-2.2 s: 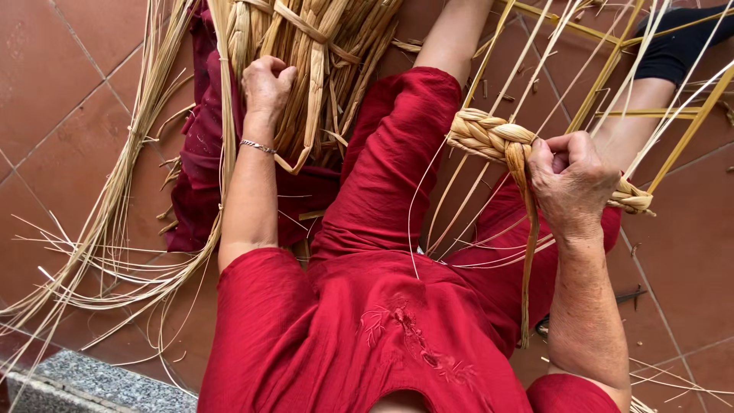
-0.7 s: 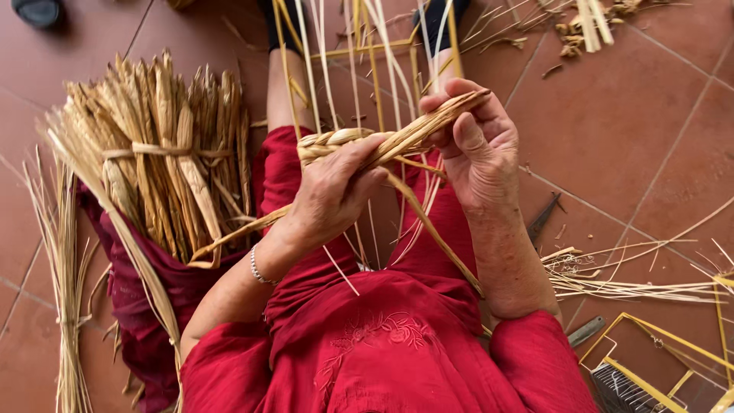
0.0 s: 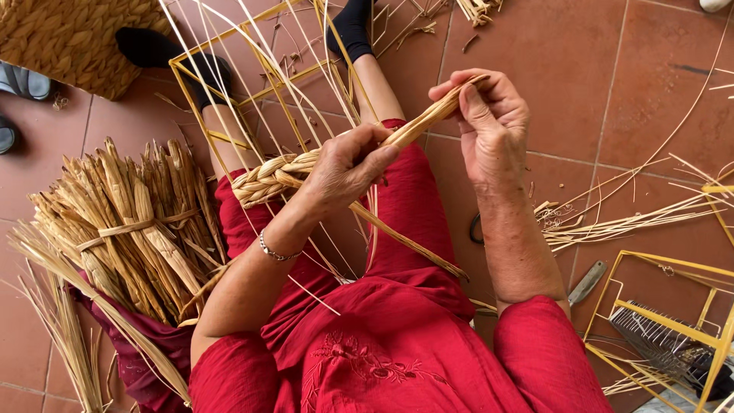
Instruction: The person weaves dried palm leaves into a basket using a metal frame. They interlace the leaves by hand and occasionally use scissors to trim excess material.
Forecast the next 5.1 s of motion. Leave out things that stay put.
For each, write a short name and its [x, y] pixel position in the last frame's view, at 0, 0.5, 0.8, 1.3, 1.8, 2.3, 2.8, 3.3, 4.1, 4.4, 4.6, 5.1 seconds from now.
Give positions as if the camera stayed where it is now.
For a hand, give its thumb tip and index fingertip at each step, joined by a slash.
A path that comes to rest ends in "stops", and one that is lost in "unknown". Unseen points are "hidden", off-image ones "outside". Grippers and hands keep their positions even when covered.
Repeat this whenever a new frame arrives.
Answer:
long dried palm leaf strand: [384, 147] [389, 152] [402, 158] [423, 189] [439, 203] [430, 233] [416, 245] [410, 241] [413, 244] stops
black scissors: [477, 224] [477, 224] [477, 224] [477, 224] [477, 224] [477, 224] [496, 216] [499, 214] [459, 217] [459, 222] stops
left hand: [394, 149]/[396, 144] [391, 146]/[400, 151] [411, 162]/[415, 151] [438, 156]/[446, 173] [452, 179]/[459, 169] [453, 181]/[451, 178] [439, 174]/[439, 168] [429, 160]/[430, 157] [431, 161]/[435, 160] [432, 163]/[435, 164] [430, 161]/[434, 164] [431, 150]/[436, 153]
right hand: [464, 86]/[455, 79] [437, 120]/[437, 111] [442, 131]/[440, 122] [469, 138]/[466, 139] [488, 162]/[487, 151] [486, 171]/[476, 164] [473, 235]/[495, 219] [479, 216]/[493, 200] [435, 245]/[465, 203] [434, 252]/[465, 206] [436, 256]/[468, 208] [440, 251]/[466, 214]

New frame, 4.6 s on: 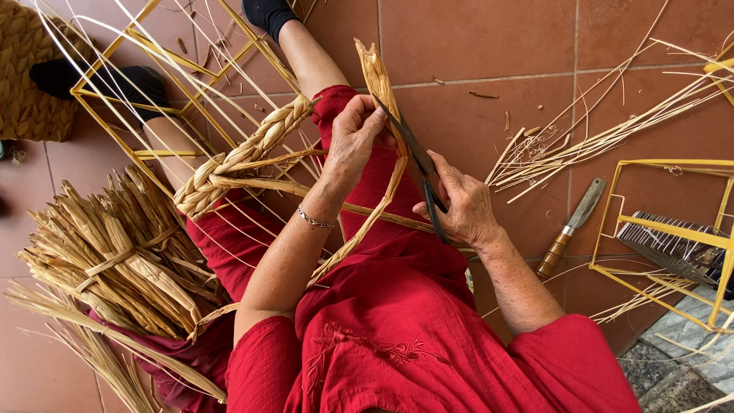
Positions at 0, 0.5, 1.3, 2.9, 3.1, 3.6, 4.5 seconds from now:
long dried palm leaf strand: [385, 201] [386, 199] [395, 221] [382, 160] [396, 158] [376, 139] [335, 100]
black scissors: [422, 169] [420, 166] [425, 157] [460, 149] stops
left hand: [380, 108]/[386, 110] [372, 96]/[381, 97] [400, 121]/[402, 125] [400, 135]/[392, 119] [400, 149]/[407, 159] [266, 178]/[261, 169] [239, 169]/[223, 168]
right hand: [410, 207]/[434, 148] [411, 201]/[430, 154] [418, 194]/[431, 146] [424, 93]/[411, 94] [437, 79]/[430, 92] unknown

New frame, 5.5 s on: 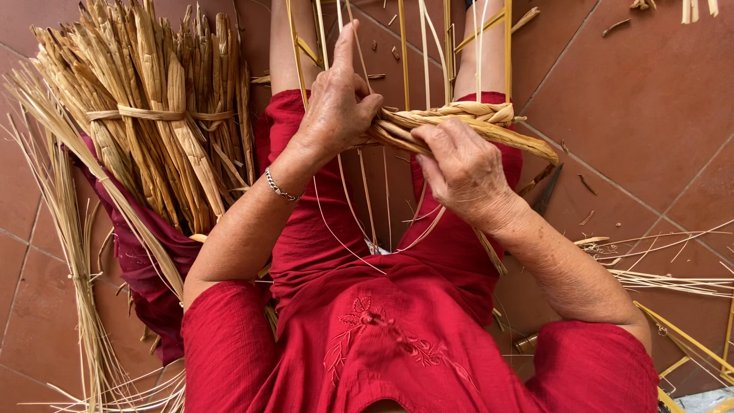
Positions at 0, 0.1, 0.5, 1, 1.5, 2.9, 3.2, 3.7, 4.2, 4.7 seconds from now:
long dried palm leaf strand: [505, 137] [507, 137] [513, 137] [536, 146] [445, 125] [538, 151] [538, 151] [438, 133] [447, 148] [448, 153]
left hand: [372, 95]/[342, 12] [374, 95]/[332, 8] [381, 110]/[381, 100] [385, 101]/[387, 56] [385, 82]/[374, 70] [394, 94]/[403, 90] [394, 91]/[394, 80] [394, 118]/[401, 97] [396, 135]/[396, 92] [396, 107]/[397, 103]
right hand: [419, 154]/[416, 125] [429, 151]/[420, 119] [432, 148]/[424, 128] [414, 50]/[410, 39] [407, 21]/outside [417, 71]/[419, 57] [414, 83]/[413, 64] [414, 100]/[423, 92] [422, 108]/[430, 108] [427, 104]/[441, 97]

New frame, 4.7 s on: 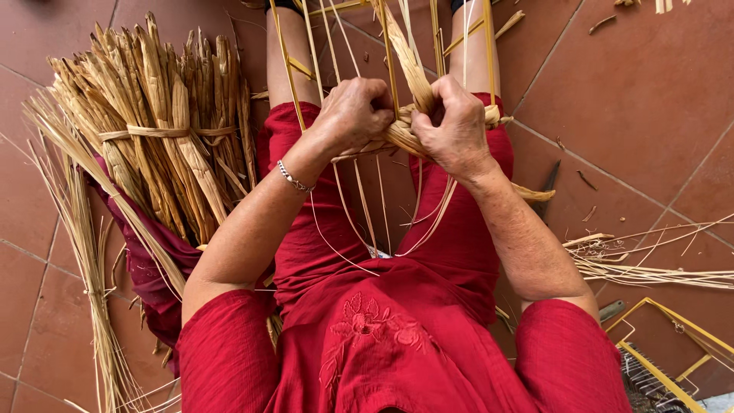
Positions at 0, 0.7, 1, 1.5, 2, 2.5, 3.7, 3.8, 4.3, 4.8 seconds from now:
long dried palm leaf strand: [442, 155] [441, 144] [439, 141] [441, 140] [476, 156] [463, 161] [482, 147] [482, 151] [472, 157] [464, 147]
left hand: [387, 114]/[388, 109] [316, 126]/[300, 104] [319, 124]/[313, 109] [324, 125]/[317, 105] [382, 127]/[378, 109] [395, 98]/[409, 91] [408, 102]/[399, 96] [406, 111]/[402, 101] [405, 70]/[397, 70] [293, 54]/[283, 41]
right hand: [416, 109]/[429, 101] [450, 82]/[459, 72] [446, 102]/[445, 88] [473, 134]/[469, 126] [643, 129]/[603, 118] [434, 152]/[445, 142] [448, 104]/[453, 93] [435, 105]/[443, 98] [431, 109]/[445, 107] [453, 110]/[493, 104]

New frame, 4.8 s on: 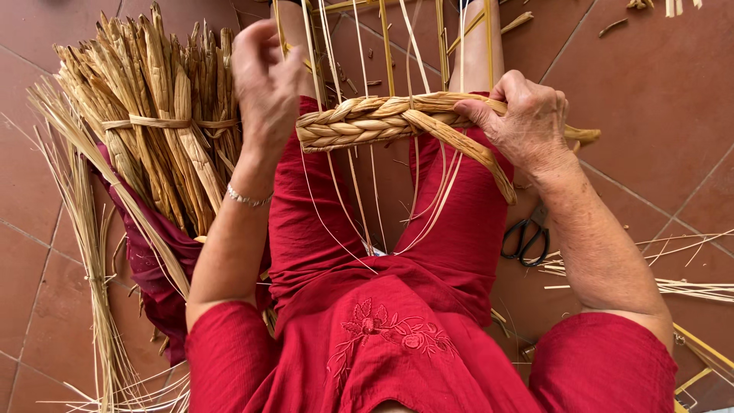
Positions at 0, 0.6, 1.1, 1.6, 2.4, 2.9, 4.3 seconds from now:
yellow metal basket frame with braided weave: [396, 117] [380, 157] [387, 178] [395, 187] [396, 193] [398, 192] [389, 194]
long dried palm leaf strand: [468, 147] [454, 188] [455, 213] [454, 226] [524, 166] [475, 182] [526, 200]
left hand: [297, 47]/[286, 33] [282, 135]/[297, 139] [302, 149]/[294, 143] [404, 161]/[401, 122] [419, 211]/[426, 186] [424, 193]/[424, 177] [433, 206]/[449, 176]
right hand: [458, 108]/[500, 103] [444, 151]/[472, 153] [452, 174]/[480, 175] [457, 216]/[482, 213] [494, 173]/[507, 172] [485, 189]/[501, 171] [478, 206]/[480, 193]

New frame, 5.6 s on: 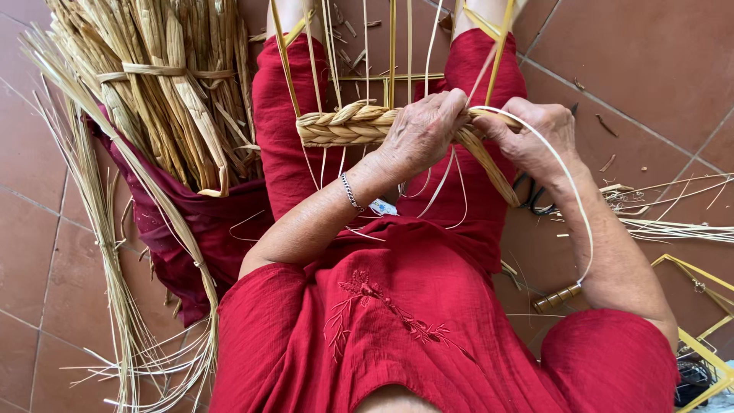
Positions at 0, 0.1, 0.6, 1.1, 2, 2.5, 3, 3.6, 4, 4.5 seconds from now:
yellow metal basket frame with braided weave: [396, 123] [395, 124] [394, 127] [388, 133] [378, 135] [363, 129] [359, 138] [360, 134] [364, 134] [383, 153]
long dried palm leaf strand: [487, 118] [486, 115] [505, 134] [490, 155] [492, 150] [475, 165] [476, 165] [476, 163] [483, 164] [506, 175]
thin pale reed strip: hidden hidden hidden hidden hidden hidden hidden [607, 263] [597, 251] [561, 211]
left hand: [464, 115]/[453, 111] [463, 119]/[453, 111] [453, 100]/[440, 41] [451, 140]/[469, 117] [455, 118]/[451, 103] [436, 131]/[434, 127] [417, 126]/[422, 120] [419, 130]/[420, 120] [424, 140]/[426, 114] [493, 212]/[503, 199]
right hand: [475, 121]/[503, 128] [473, 119]/[507, 128] [488, 143]/[515, 133] [540, 129]/[553, 128] [518, 88]/[501, 101] [587, 135]/[567, 128] [573, 247]/[571, 255] [569, 244]/[569, 243] [563, 230]/[566, 238] [482, 221]/[491, 223]

